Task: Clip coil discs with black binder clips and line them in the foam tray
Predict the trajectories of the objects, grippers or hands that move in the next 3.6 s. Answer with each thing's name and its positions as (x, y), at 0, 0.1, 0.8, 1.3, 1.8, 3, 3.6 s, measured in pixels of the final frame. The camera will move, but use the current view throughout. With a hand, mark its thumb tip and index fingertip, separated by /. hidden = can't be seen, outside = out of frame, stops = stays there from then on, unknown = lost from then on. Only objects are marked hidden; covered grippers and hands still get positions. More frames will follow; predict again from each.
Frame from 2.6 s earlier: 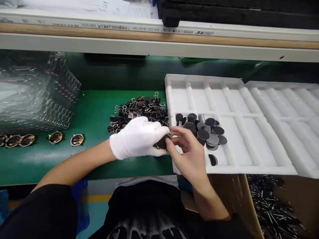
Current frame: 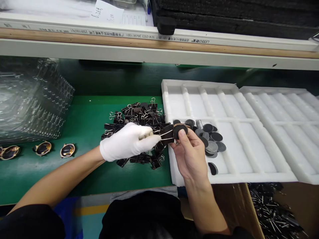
gold round case with black disc: (180, 131) (180, 132) (184, 135) (170, 147) (168, 147) (177, 143) (167, 135)
black binder clip: (166, 134) (167, 134) (180, 146) hidden hidden (189, 142) (179, 135)
black binder clip: hidden hidden hidden (140, 126) (163, 133) (169, 145) (158, 136)
left hand: (157, 138)/(140, 144) (159, 138)/(141, 144) (150, 134)/(144, 127) (153, 132)/(147, 123) (152, 142)/(146, 140) (159, 149)/(142, 153) (162, 131)/(154, 142)
right hand: (179, 129)/(177, 127) (177, 129)/(176, 127) (184, 131)/(181, 134) (168, 149)/(166, 146) (163, 151)/(163, 146) (173, 149)/(173, 147) (174, 159)/(182, 113)

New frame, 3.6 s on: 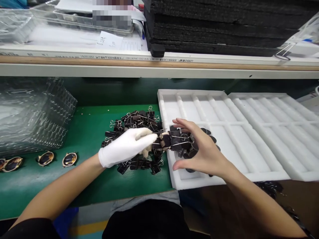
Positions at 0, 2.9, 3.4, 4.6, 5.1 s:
gold round case with black disc: (165, 140) (170, 94) stops
black binder clip: (176, 139) (174, 94) stops
black binder clip: (157, 141) (166, 94) stops
gold round case: (70, 159) (87, 158) (134, 166) (161, 161) (161, 158)
dark grey round disc: hidden hidden (149, 167) (161, 161) (161, 159)
left hand: (159, 135)/(152, 147) (95, 158)/(92, 153) (133, 151)/(139, 141) (134, 128)/(130, 117) (127, 119)/(126, 115)

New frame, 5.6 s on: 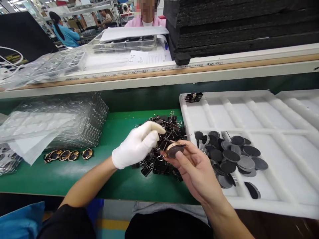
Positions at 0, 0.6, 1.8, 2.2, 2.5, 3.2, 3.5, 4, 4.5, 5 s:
gold round case: (175, 150) (186, 149) (214, 143) (207, 150) (196, 154) (183, 164) (181, 172) (194, 161) (192, 160) (181, 142)
dark grey round disc: (175, 151) (188, 151) (217, 144) (208, 151) (197, 155) (189, 168) (190, 177) (200, 164) (196, 164) hidden
black binder clip: (162, 141) (177, 148) (214, 158) (209, 167) (199, 169) hidden hidden hidden hidden (195, 143)
black binder clip: hidden hidden hidden hidden (157, 122) (177, 159) (176, 166) (189, 165) (188, 165) (178, 146)
left hand: (159, 133)/(161, 134) (169, 159)/(151, 158) (153, 114)/(146, 120) (159, 118)/(156, 120) (153, 116)/(149, 121) (176, 171)/(151, 159) (174, 176)/(151, 163) (175, 168)/(156, 167) (178, 164)/(162, 169) (174, 143)/(163, 153)
right hand: (177, 150)/(175, 144) (185, 149)/(182, 146) (216, 137)/(210, 142) (208, 147)/(203, 153) (191, 151)/(183, 147) (181, 172)/(180, 177) (183, 181)/(183, 186) (195, 168)/(197, 172) (192, 168)/(194, 169) (188, 155)/(181, 137)

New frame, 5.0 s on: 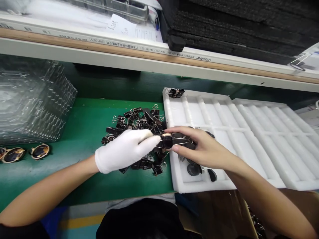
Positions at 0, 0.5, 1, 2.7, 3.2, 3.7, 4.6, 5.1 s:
gold round case: (166, 139) (185, 94) (180, 95) (178, 98) stops
gold round case: (40, 151) (40, 151) (40, 151) (40, 151) (83, 154) (104, 147) (165, 164) (166, 163)
left hand: (158, 139)/(145, 150) (152, 133)/(150, 131) (151, 134)/(150, 130) outside (77, 156)/(55, 144) (109, 152)/(99, 143) (126, 118)/(121, 121) (128, 114)/(119, 119)
right hand: (170, 152)/(164, 133) (181, 97)/(184, 94) (178, 99)/(180, 94) unknown

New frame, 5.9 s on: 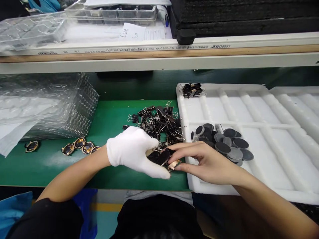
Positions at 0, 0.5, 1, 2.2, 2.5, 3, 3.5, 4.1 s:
gold round case: (174, 164) (183, 135) (177, 139) (175, 158) (180, 149) (183, 151) (182, 148) (174, 139)
dark grey round disc: (175, 151) (184, 136) (177, 140) (176, 159) (182, 150) (184, 154) (184, 151) hidden
black binder clip: (161, 157) (170, 143) (168, 145) hidden hidden (196, 151) (194, 150) (185, 140)
black binder clip: hidden hidden hidden (167, 146) (169, 141) (173, 155) (173, 150) (167, 140)
left hand: (165, 171)/(142, 154) (156, 146)/(142, 150) (154, 146)/(145, 153) (162, 156)/(145, 151) (161, 148)/(143, 149) (165, 160)/(147, 159) (165, 152)/(153, 156) (167, 139)/(161, 146)
right hand: (175, 167)/(169, 167) (183, 136)/(179, 132) (178, 140)/(176, 135) (171, 155)/(164, 157) (177, 148)/(172, 147) (182, 160)/(174, 157) (183, 158)/(182, 159) (174, 147)/(170, 128)

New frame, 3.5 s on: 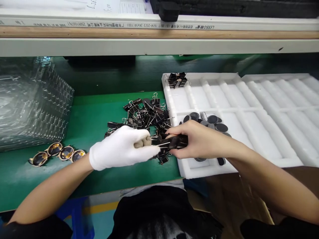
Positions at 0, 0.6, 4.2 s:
gold round case: (173, 141) (161, 132) (185, 85)
black binder clip: (183, 141) (174, 132) hidden
black binder clip: (163, 144) (156, 134) hidden
left hand: (156, 147)/(143, 153) (157, 133)/(151, 141) (140, 143)/(132, 137)
right hand: (174, 150)/(173, 151) (165, 141)/(158, 122) (168, 133)/(159, 133)

